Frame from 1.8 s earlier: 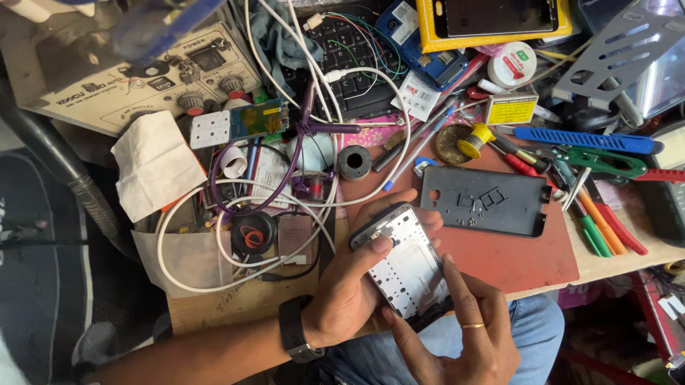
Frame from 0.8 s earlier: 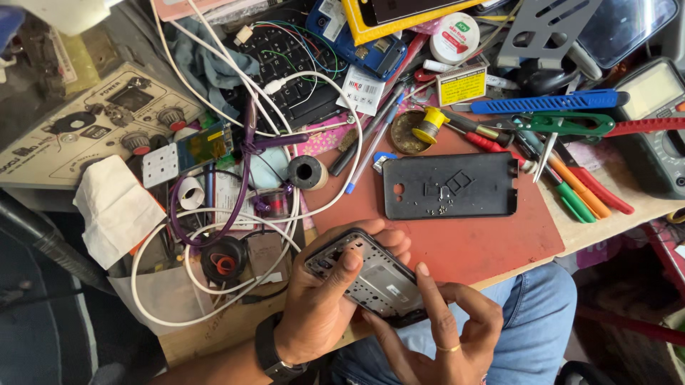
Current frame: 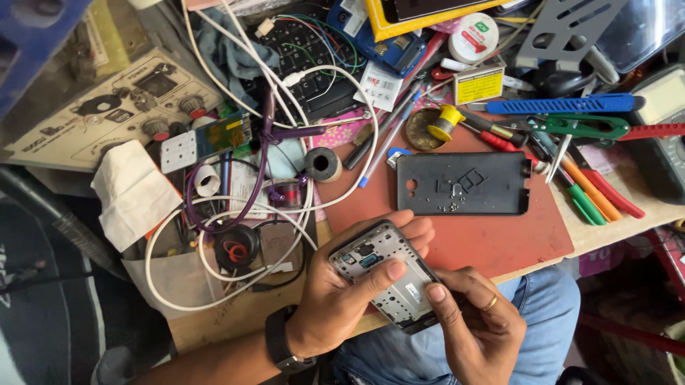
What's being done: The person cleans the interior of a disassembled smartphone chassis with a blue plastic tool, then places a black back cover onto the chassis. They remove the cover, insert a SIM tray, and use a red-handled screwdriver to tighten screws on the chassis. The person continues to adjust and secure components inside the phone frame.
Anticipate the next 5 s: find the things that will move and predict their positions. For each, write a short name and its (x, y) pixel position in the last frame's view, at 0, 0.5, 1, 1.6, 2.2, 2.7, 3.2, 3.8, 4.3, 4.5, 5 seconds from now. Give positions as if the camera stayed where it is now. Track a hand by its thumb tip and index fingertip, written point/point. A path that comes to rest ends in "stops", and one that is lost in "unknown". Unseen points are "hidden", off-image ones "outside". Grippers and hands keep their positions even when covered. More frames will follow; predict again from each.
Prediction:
smartphone chassis with exposed metal plate: (387, 277) (388, 282) (409, 293) (431, 295) (471, 340) (454, 377) (427, 381) (423, 374) (423, 373) (424, 372) (445, 365)
left hand: (399, 267)/(406, 217) (394, 277)/(406, 234) (396, 292)/(394, 277) (379, 289)/(364, 272) (414, 315)/(434, 305) outside/(446, 369) outside outside outside outside outside/(423, 379)
right hand: (433, 288)/(433, 278) (432, 294)/(437, 284) (446, 307)/(467, 290) (501, 326)/(509, 302) outside/(563, 357) (458, 381)/(492, 355) outside/(464, 367) outside/(460, 371) outside/(461, 382) outside/(460, 379) (448, 377)/(461, 344)

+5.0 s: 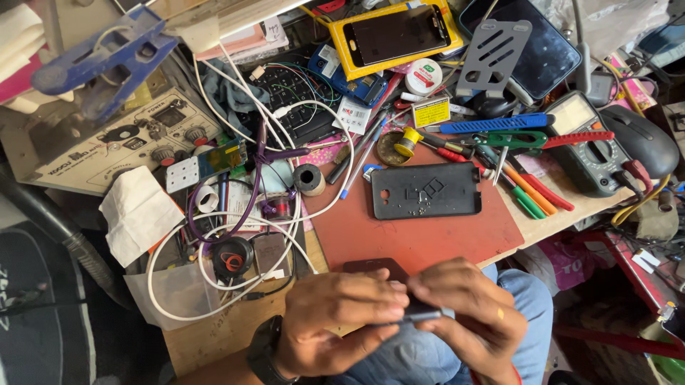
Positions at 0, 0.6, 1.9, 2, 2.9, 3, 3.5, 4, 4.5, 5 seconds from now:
smartphone chassis with exposed metal plate: (409, 304) (378, 280) (402, 278) (407, 279) (425, 270) (433, 273) (416, 302) (401, 307) (401, 297) (375, 271)
left hand: (389, 321)/(390, 307) (383, 286)/(377, 268) (383, 289)/(364, 273) (382, 291)/(361, 275) (386, 276)/(375, 257) (395, 279)/(397, 258) (393, 314)/(392, 294) (397, 318)/(391, 303) (384, 305)/(378, 290) (360, 280)/(356, 264)
right hand: (415, 319)/(422, 291) (394, 283)/(397, 262) (427, 293)/(432, 271) (433, 293)/(439, 267) (471, 283)/(475, 259) (476, 287)/(485, 261) (421, 314)/(429, 282) (407, 328)/(413, 292) (412, 321)/(418, 283) (395, 276)/(402, 250)

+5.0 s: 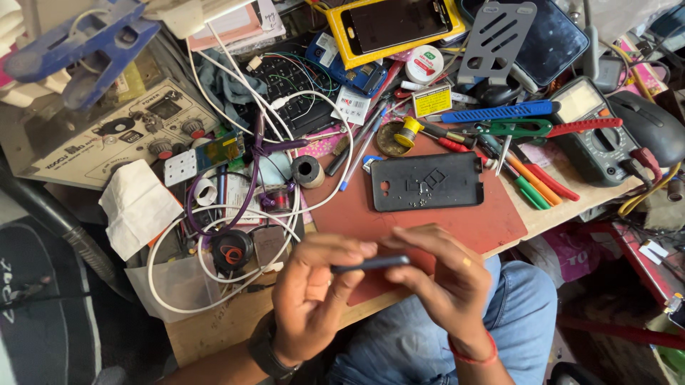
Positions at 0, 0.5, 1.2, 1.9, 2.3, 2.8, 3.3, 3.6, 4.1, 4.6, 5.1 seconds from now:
smartphone chassis with exposed metal plate: (372, 263) (362, 255) (361, 268) (351, 263) (354, 261) (407, 256) (392, 250) (387, 249) (395, 301) (399, 287) (402, 277)
left hand: (357, 273)/(352, 256) (359, 258)/(332, 220) (357, 270)/(327, 228) (359, 271)/(332, 228) (360, 264)/(332, 225) (382, 267)/(386, 236) (385, 269)/(379, 249) (379, 268)/(372, 243) (374, 309)/(383, 289) (384, 299)/(384, 276) (392, 292)/(390, 269)
right hand: (393, 268)/(400, 241) (377, 269)/(386, 249) (380, 285)/(395, 267) (380, 281)/(386, 270) (387, 281)/(396, 267) (425, 239)/(451, 197) (405, 261)/(418, 234) (398, 263)/(402, 240) (410, 319)/(418, 287) (420, 289)/(433, 269) (402, 286)/(414, 266)

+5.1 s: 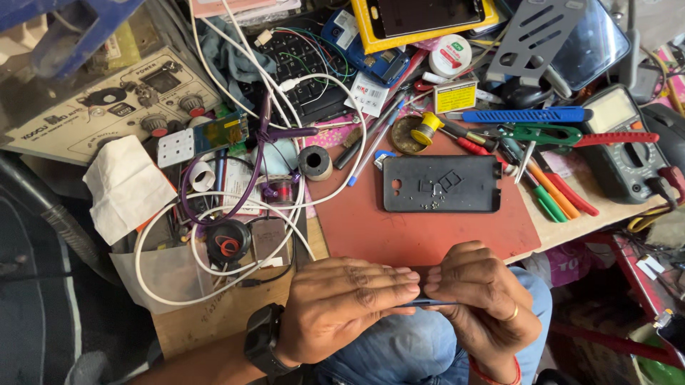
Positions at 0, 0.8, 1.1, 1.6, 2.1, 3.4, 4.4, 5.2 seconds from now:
smartphone chassis with exposed metal plate: (422, 296) (406, 300) (389, 280) (373, 255) (362, 244) (356, 235) (357, 246) (346, 245)
small black SIM tray: (448, 182) (448, 182) (448, 182) hidden hidden hidden hidden (404, 252)
left hand: (409, 312)/(411, 289) (396, 296)/(405, 284) (395, 289)/(385, 262) (375, 241)/(350, 201) (379, 226)/(361, 193) (373, 213)/(362, 193) (381, 223)/(388, 216) (381, 238)/(375, 231)
right hand: (421, 306)/(436, 285) (429, 303)/(437, 287) (405, 289)/(418, 264) (458, 194)/(449, 170) (449, 186)/(447, 170) (467, 176)/(468, 164) (478, 180)/(476, 165) (407, 252)/(411, 237)

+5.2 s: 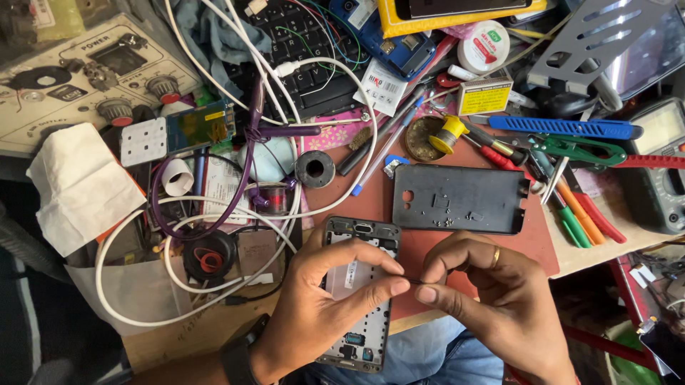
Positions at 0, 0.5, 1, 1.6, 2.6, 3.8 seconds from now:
left hand: (401, 289)/(393, 278) (399, 282)/(392, 275) (401, 287)/(394, 277) (402, 289)/(398, 282) (396, 293)/(390, 291) (397, 293)/(390, 288)
right hand: (426, 296)/(432, 279) (443, 280)/(448, 264) (440, 278)/(439, 264) (436, 276)/(435, 264) (440, 290)/(443, 285) (446, 277)/(448, 269)

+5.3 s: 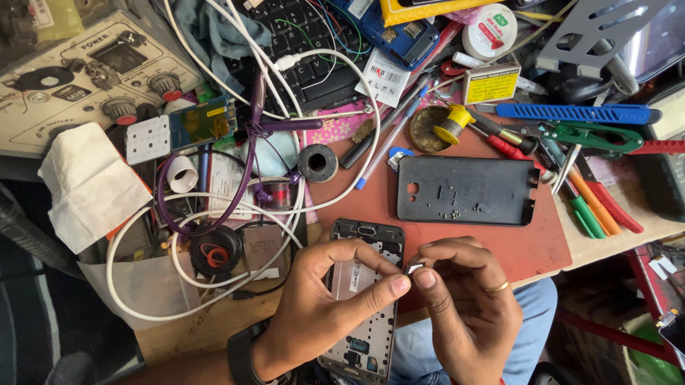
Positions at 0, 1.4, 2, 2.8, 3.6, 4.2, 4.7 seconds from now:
smartphone chassis with exposed metal plate: (361, 301) (393, 331) (395, 306) (402, 333) (400, 321) (395, 313) (398, 313)
small black SIM tray: (414, 267) (440, 309) (434, 280) (435, 312) (439, 299) (433, 294) hidden
left hand: (401, 286)/(394, 282) (416, 326)/(386, 197) (414, 303)/(379, 229) (415, 321)/(394, 235) (415, 316)/(387, 241) (413, 312)/(382, 244) (414, 308)/(386, 245)
right hand: (423, 271)/(432, 253) (453, 323)/(472, 320) (441, 297)/(457, 298) (436, 327)/(457, 342) (438, 316)/(461, 322) (433, 312)/(453, 313) (434, 317)/(452, 300)

